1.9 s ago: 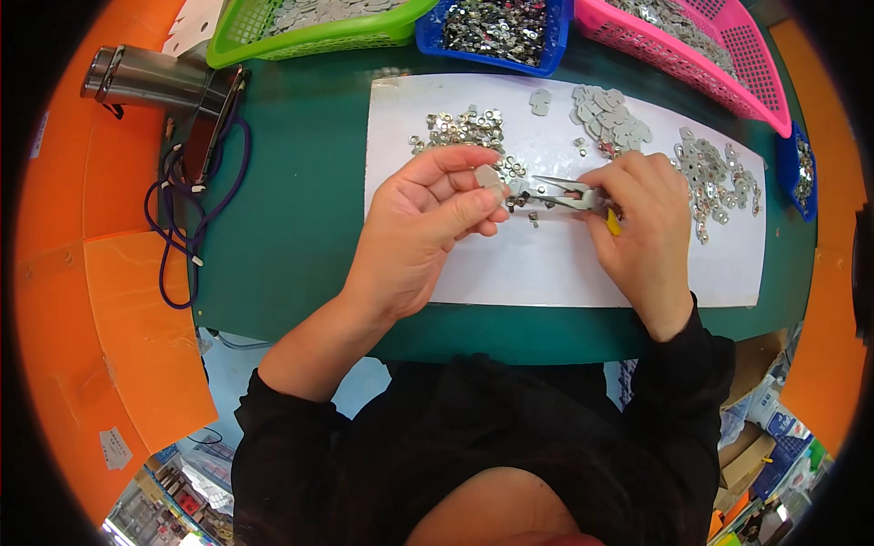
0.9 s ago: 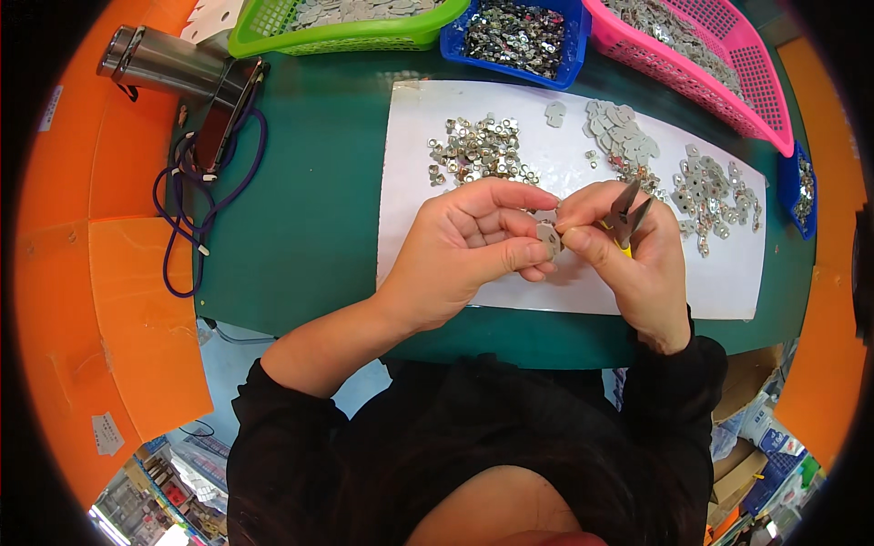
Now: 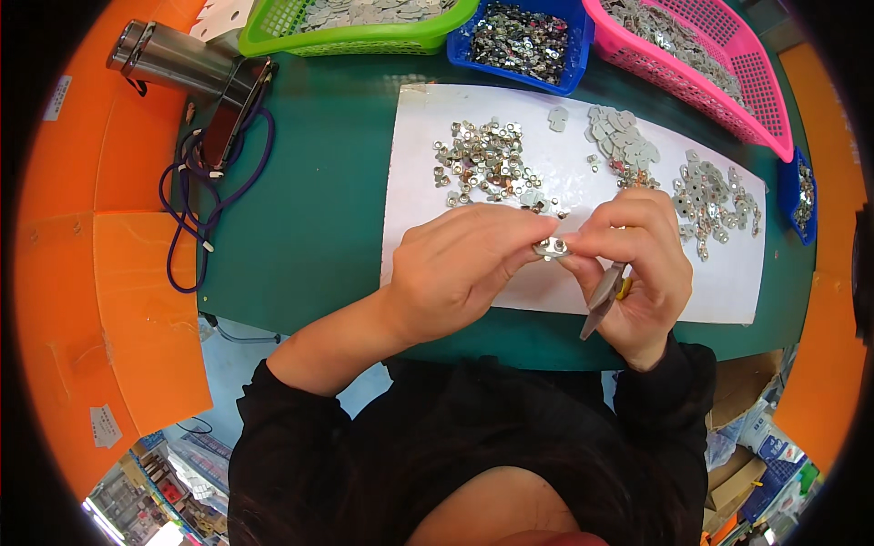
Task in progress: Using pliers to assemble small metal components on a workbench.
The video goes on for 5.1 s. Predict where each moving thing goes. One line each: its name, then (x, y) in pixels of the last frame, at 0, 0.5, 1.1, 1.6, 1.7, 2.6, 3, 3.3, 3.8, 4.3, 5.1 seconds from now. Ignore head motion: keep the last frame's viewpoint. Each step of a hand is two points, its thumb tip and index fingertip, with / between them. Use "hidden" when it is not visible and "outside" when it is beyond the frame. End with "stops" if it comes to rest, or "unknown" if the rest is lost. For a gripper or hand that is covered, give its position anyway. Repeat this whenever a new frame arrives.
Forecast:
yellow-handled needle-nose pliers: (612, 287) (605, 252) (588, 254) (568, 262) (591, 258) (569, 289) (571, 300) (590, 281) (593, 282) (591, 280) (586, 278)
small gray notched plate: (549, 250) (542, 246) (538, 241) (524, 243) (523, 233) (529, 269) stops
small shiny metal clip: (557, 246) (549, 239) (543, 236) (533, 237) (531, 237) (534, 260) (541, 266) hidden hidden hidden hidden
left hand: (531, 245)/(543, 221) (525, 248)/(540, 225) (524, 243)/(530, 223) (512, 235)/(510, 238) (503, 226)/(501, 231) (515, 260)/(511, 266) (518, 245)/(511, 258) (519, 256)/(516, 259) (524, 253)/(519, 265) (519, 253)/(518, 263) (518, 247)/(515, 259)
right hand: (559, 255)/(580, 238) (583, 261)/(606, 234) (555, 268)/(583, 244) (541, 275)/(567, 263) (571, 276)/(588, 275) (565, 308)/(581, 343) (563, 308)/(598, 311) (578, 301)/(610, 296) (581, 301)/(619, 296) (578, 299)/(621, 291) (570, 301)/(609, 290)

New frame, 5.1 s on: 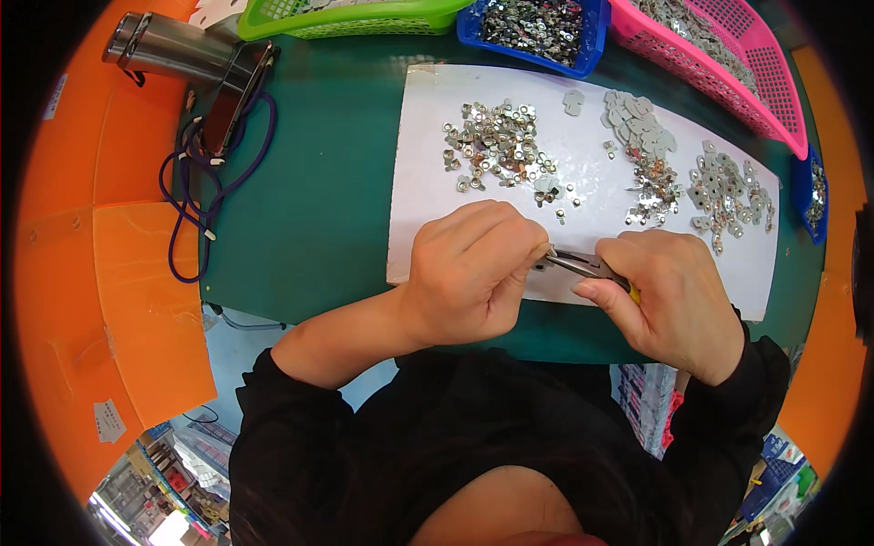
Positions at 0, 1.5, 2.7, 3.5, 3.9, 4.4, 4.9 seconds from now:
yellow-handled needle-nose pliers: (602, 269) (736, 227) (681, 114) (600, 195) (770, 175) (765, 221) (763, 230)
pile of gray plates: (638, 123) (638, 123) (638, 123) (638, 123) (638, 123) (665, 147) (649, 169)
left hand: (533, 235)/(530, 248) (549, 225)/(553, 214) (530, 195)/(535, 189) (513, 171)/(517, 163) (558, 156)/(566, 138) (660, 140)/(675, 100) (625, 186)/(645, 147)
right hand: (586, 293)/(625, 283) (728, 226)/(737, 239) (672, 119)/(670, 93) (616, 193)/(591, 171) (731, 160)/(732, 153) (756, 243)/(750, 207) (753, 237)/(749, 201)

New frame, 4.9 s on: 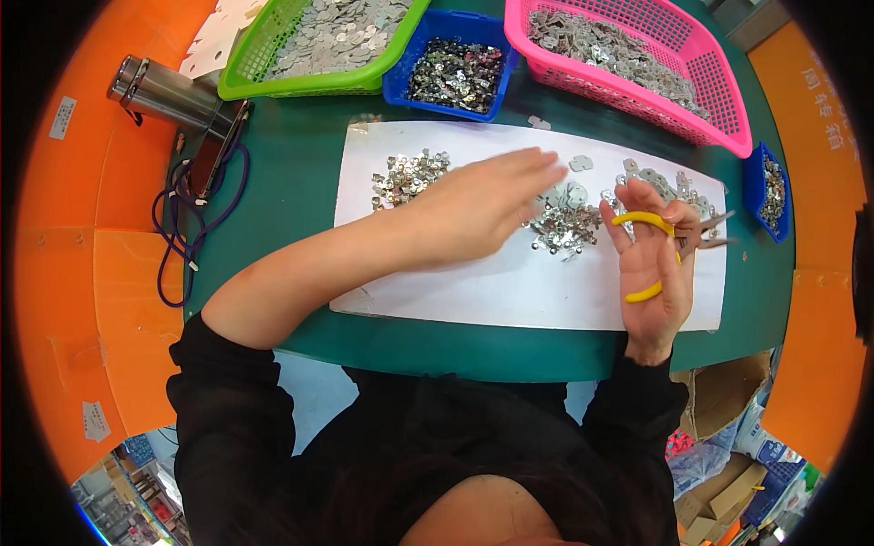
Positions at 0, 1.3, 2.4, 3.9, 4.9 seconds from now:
yellow-handled needle-nose pliers: (686, 233) (665, 255) (574, 233) (572, 251) (518, 266)
small gray notched plate: hidden hidden (489, 227) (489, 234) (469, 239)
small shiny metal clip: hidden hidden (530, 248) (496, 232) hidden
pile of gray plates: (563, 195) (518, 207) stops
left hand: (539, 214)/(560, 175) (514, 184)/(517, 176) (480, 240)/(493, 212) (469, 241)/(487, 216) (454, 231)/(458, 239)
right hand: (673, 242)/(668, 208) (646, 252)/(638, 221) (537, 254)/(538, 244) (565, 254)/(560, 225) (491, 281)/(506, 260)

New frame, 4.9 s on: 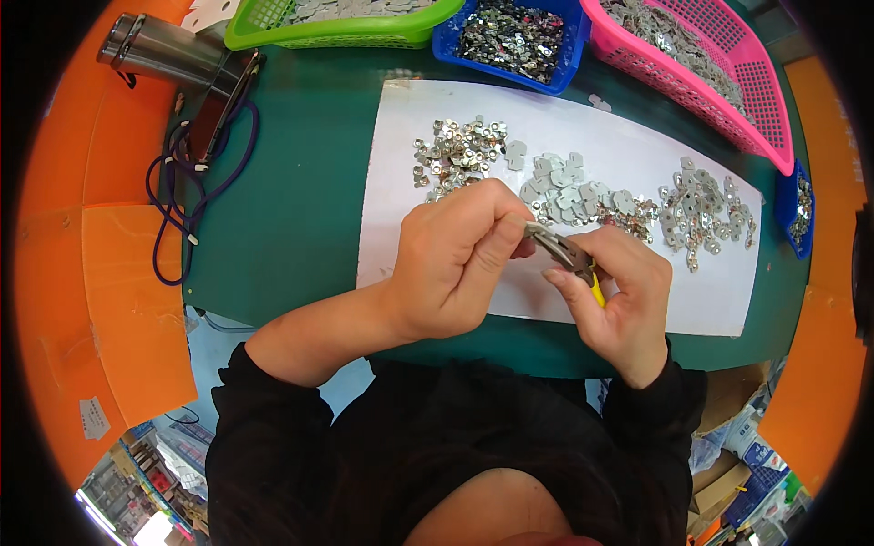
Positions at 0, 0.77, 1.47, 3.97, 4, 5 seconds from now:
yellow-handled needle-nose pliers: (578, 261) (592, 285) (587, 275) (609, 274) (610, 274) (612, 305)
small gray notched plate: (531, 228) (552, 256) (537, 239) (547, 264) (547, 264) (501, 162)
small shiny metal clip: hidden (559, 248) (542, 234) hidden hidden hidden
left hand: (524, 221)/(526, 230) (534, 244)/(526, 242) (525, 231)/(516, 242) (537, 246)/(530, 256) (537, 246)/(530, 256) (509, 292)/(506, 279)
right hand: (546, 275)/(565, 253) (591, 305)/(581, 341) (568, 300)/(593, 304) (599, 292)/(642, 291) (598, 292)/(641, 292) (602, 327)/(623, 309)

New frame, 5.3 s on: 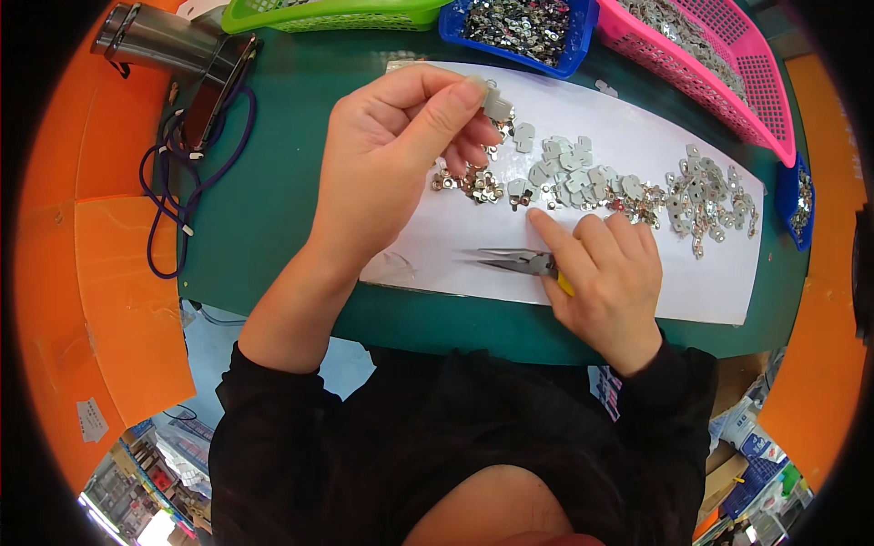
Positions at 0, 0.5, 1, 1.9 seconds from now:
yellow-handled needle-nose pliers: (544, 263) (529, 337) (638, 241) (631, 261)
small gray notched plate: (494, 104) (528, 139) (571, 206) (584, 223)
left hand: (469, 90)/(487, 105) (508, 122)/(521, 141) (541, 183)/(571, 208) (560, 205)/(582, 231)
right hand: (559, 274)/(536, 219) (535, 309)/(534, 296) (596, 212)/(604, 215) (597, 226)/(605, 226)

